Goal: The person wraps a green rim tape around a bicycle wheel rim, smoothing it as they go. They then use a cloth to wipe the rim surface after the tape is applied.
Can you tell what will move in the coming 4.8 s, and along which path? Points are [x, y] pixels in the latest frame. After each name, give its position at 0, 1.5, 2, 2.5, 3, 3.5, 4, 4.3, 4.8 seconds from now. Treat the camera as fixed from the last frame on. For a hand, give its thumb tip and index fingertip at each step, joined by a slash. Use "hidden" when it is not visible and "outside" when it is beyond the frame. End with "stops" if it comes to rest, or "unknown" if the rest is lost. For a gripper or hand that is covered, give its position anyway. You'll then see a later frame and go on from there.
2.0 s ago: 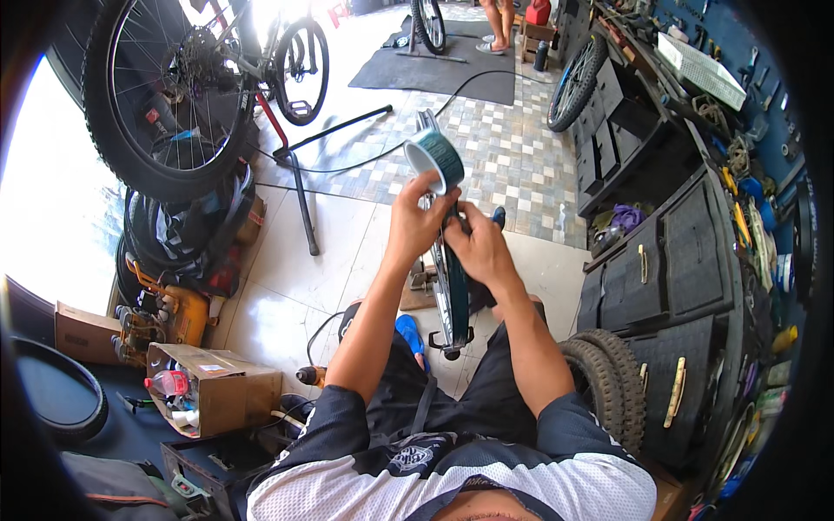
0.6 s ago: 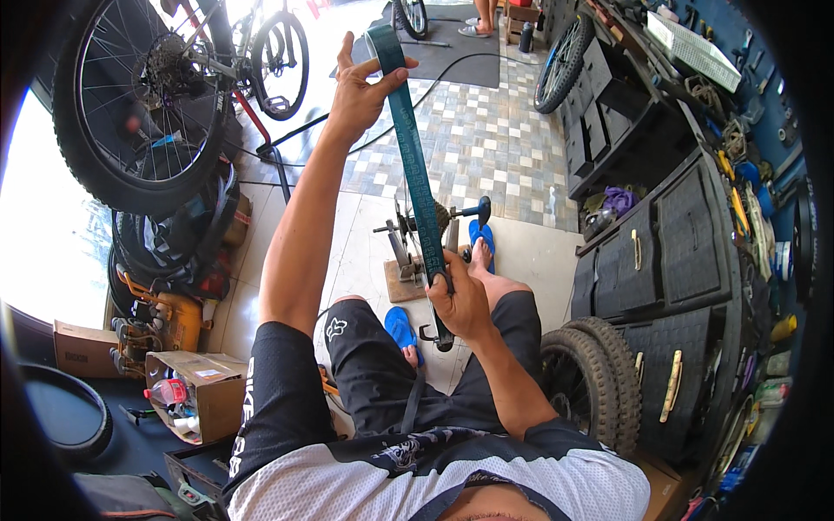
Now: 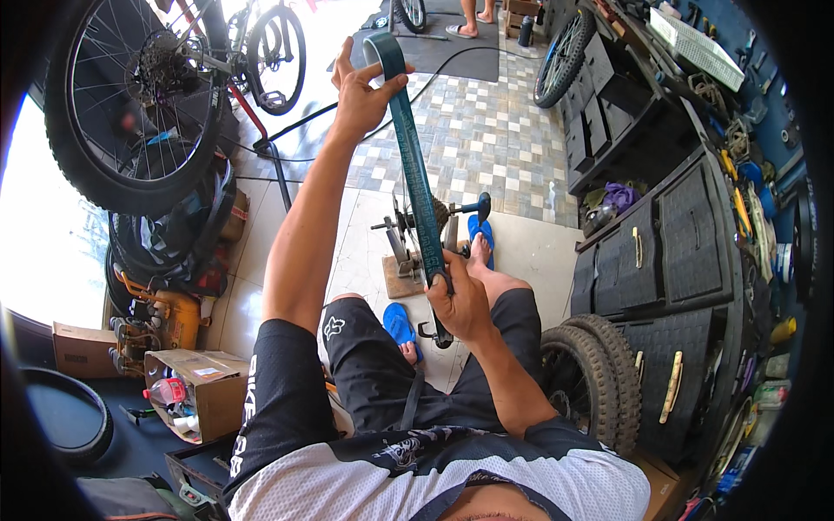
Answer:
green rim tape roll: [383, 56] [389, 75] [388, 78] [385, 80] [392, 93] [387, 74] [397, 116] [395, 172] [406, 169]
dark purple cloth: hidden hidden hidden [457, 264] [456, 229] [458, 291] [455, 266] [462, 297] hidden
left hand: [408, 83]/[406, 68] [408, 99]/[408, 85] [405, 100]/[397, 86] [407, 101]/[394, 99] [417, 121]/[407, 115] [410, 94]/[396, 93] [419, 148]/[414, 133] [423, 201]/[418, 177] [420, 165]/[434, 168]
right hand: [433, 277]/[436, 253] [431, 277]/[435, 252] [432, 272]/[436, 246] [434, 260]/[454, 232] [409, 149]/[438, 129] [440, 300]/[462, 272] [422, 200]/[445, 169] [422, 220]/[427, 203] [428, 254]/[431, 229]

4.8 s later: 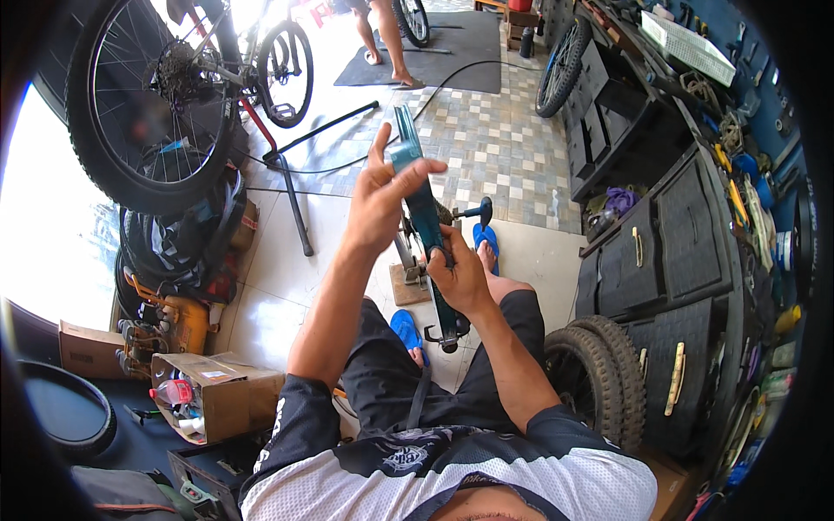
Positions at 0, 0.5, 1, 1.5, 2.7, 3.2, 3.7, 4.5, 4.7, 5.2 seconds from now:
green rim tape roll: [409, 169] [394, 82] [388, 61] [398, 70] [368, 48] [384, 56] [393, 73] [391, 83] stops
left hand: [421, 165]/[435, 169] [390, 59]/[415, 76] [406, 76]/[412, 70] [422, 93]/[410, 88] [386, 64]/[391, 57] [404, 79]/[399, 69] [417, 96]/[408, 85] [414, 106]/[405, 96] stops
right hand: [432, 253]/[435, 231] [435, 267]/[439, 242] [438, 278]/[442, 253] [442, 290]/[445, 262] [437, 278]/[440, 252] stops

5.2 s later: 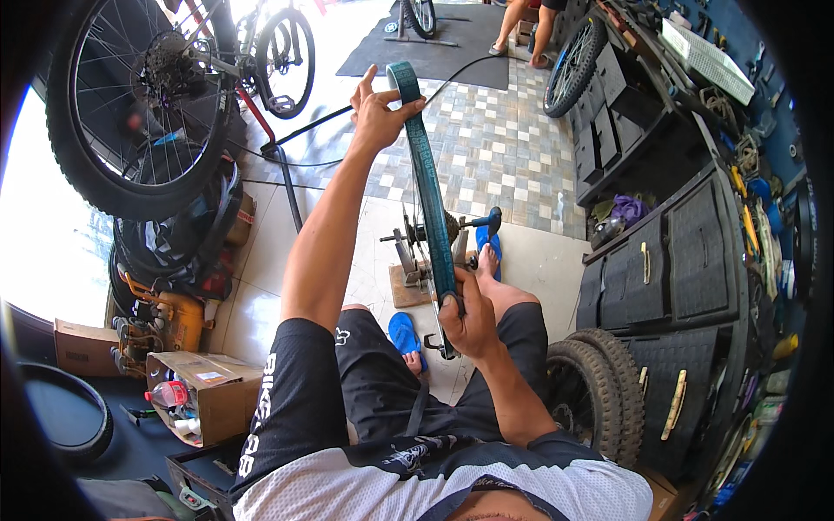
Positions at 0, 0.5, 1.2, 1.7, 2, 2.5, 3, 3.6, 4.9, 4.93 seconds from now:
green rim tape roll: [403, 85] [405, 85] [437, 107] [446, 120] [452, 132] [457, 137] [412, 87] [413, 105] [412, 233] [414, 240]
bicycle wheel without tire: [433, 229] [431, 231] [439, 230] [451, 229] [457, 228] [458, 229] [431, 232] [435, 242] stops
dark purple cloth: hidden hidden [461, 360] [456, 341] [461, 345] [458, 346] [476, 319] [465, 297] hidden hidden
left hand: [426, 108]/[413, 100] [427, 110]/[413, 100] [452, 144]/[436, 120] [455, 162]/[430, 131] [450, 178]/[434, 143] [454, 182]/[439, 150] [432, 112]/[423, 108] [433, 139]/[419, 128] [446, 264]/[442, 242] [444, 266]/[443, 244]
right hand: [445, 297]/[449, 271] [444, 296]/[449, 270] [466, 340]/[473, 318] [469, 355]/[477, 333] [471, 360]/[475, 338] [470, 361]/[472, 339] [458, 316]/[470, 282] [439, 245]/[463, 199] [438, 268]/[443, 240] [439, 271]/[443, 243]

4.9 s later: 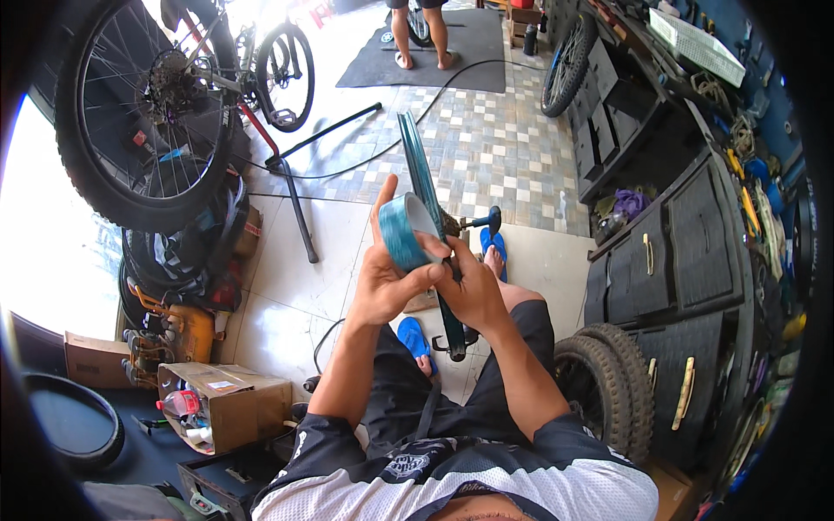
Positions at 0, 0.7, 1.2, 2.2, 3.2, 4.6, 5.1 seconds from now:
green rim tape roll: [410, 231] [403, 106] [395, 61] [384, 61] [389, 75] [396, 86] [397, 89]
dark purple cloth: hidden hidden hidden hidden hidden [471, 294] [462, 254]
left hand: [440, 254]/[439, 234] [398, 81]/[424, 102] [400, 49]/[419, 56] [406, 80]/[404, 67] [411, 95]/[408, 82] [414, 104]/[400, 102] [418, 112]/[408, 109]
right hand: [438, 262]/[442, 236] [441, 275]/[445, 248] [441, 285]/[447, 257] [444, 289]/[448, 262] [444, 291]/[448, 263] [453, 286]/[461, 251] [431, 206]/[448, 164]

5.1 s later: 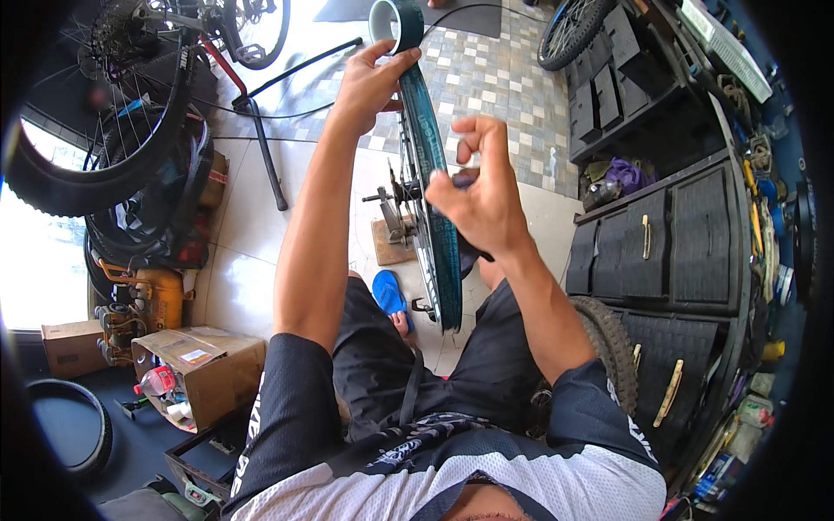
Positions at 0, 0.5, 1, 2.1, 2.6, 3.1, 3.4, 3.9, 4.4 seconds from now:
green rim tape roll: [396, 25] [402, 34] [402, 41] [420, 132] [390, 10] outside outside outside [390, 12]
dark purple cloth: [469, 241] [470, 200] [475, 279] hidden hidden hidden hidden hidden hidden
left hand: [422, 55]/[406, 50] [430, 63]/[412, 56] [427, 74]/[415, 67] [430, 139]/[449, 139] outside/[417, 3] [412, 4]/outside [420, 9]/outside [412, 24]/[409, 14] [420, 38]/[414, 27]
right hand: [435, 177]/[460, 126] [421, 109]/[454, 80] [442, 212]/[476, 167] [436, 250]/[445, 205] [439, 255]/[444, 214] [440, 261]/[446, 224] stops

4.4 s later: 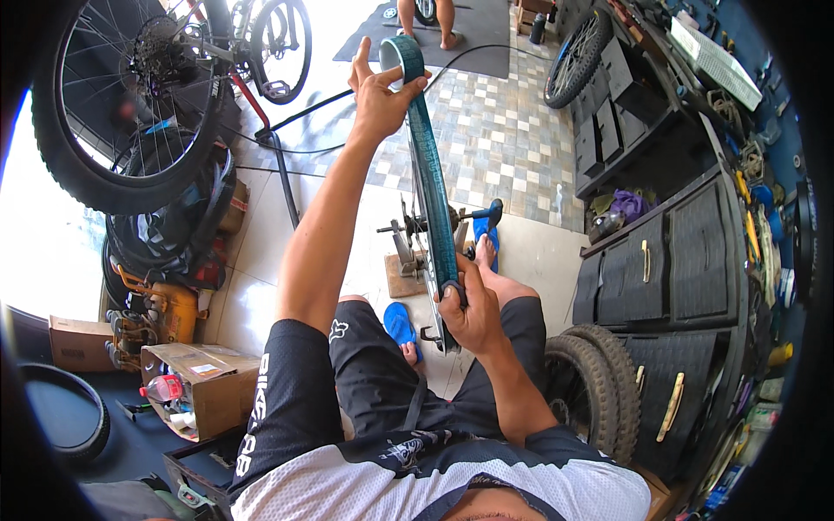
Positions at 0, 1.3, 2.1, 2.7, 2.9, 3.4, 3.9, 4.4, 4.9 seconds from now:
green rim tape roll: [401, 61] [424, 59] [397, 64] [402, 70] [399, 71] [394, 70] [405, 80] [409, 89] [408, 87]
bicycle wheel without tire: [431, 221] [435, 220] [432, 220] [432, 223] [430, 224] [429, 224] [436, 230] [441, 239] [439, 237]
dark purple cloth: hidden hidden hidden hidden hidden hidden [477, 281] [469, 225] [473, 327]
left hand: [427, 85]/[423, 74] [428, 92]/[436, 81] [422, 82]/[419, 72] [427, 92]/[422, 80] [425, 92]/[420, 81] [418, 86]/[413, 90] [430, 104]/[418, 104] [436, 114]/[418, 107] [435, 116]/[418, 109]
right hand: [446, 288]/[451, 255] [452, 302]/[458, 267] [447, 296]/[454, 262] [448, 294]/[453, 262] [447, 292]/[451, 261] [446, 289]/[452, 253] [442, 231]/[465, 187] [426, 153]/[457, 127] [449, 265]/[475, 232]

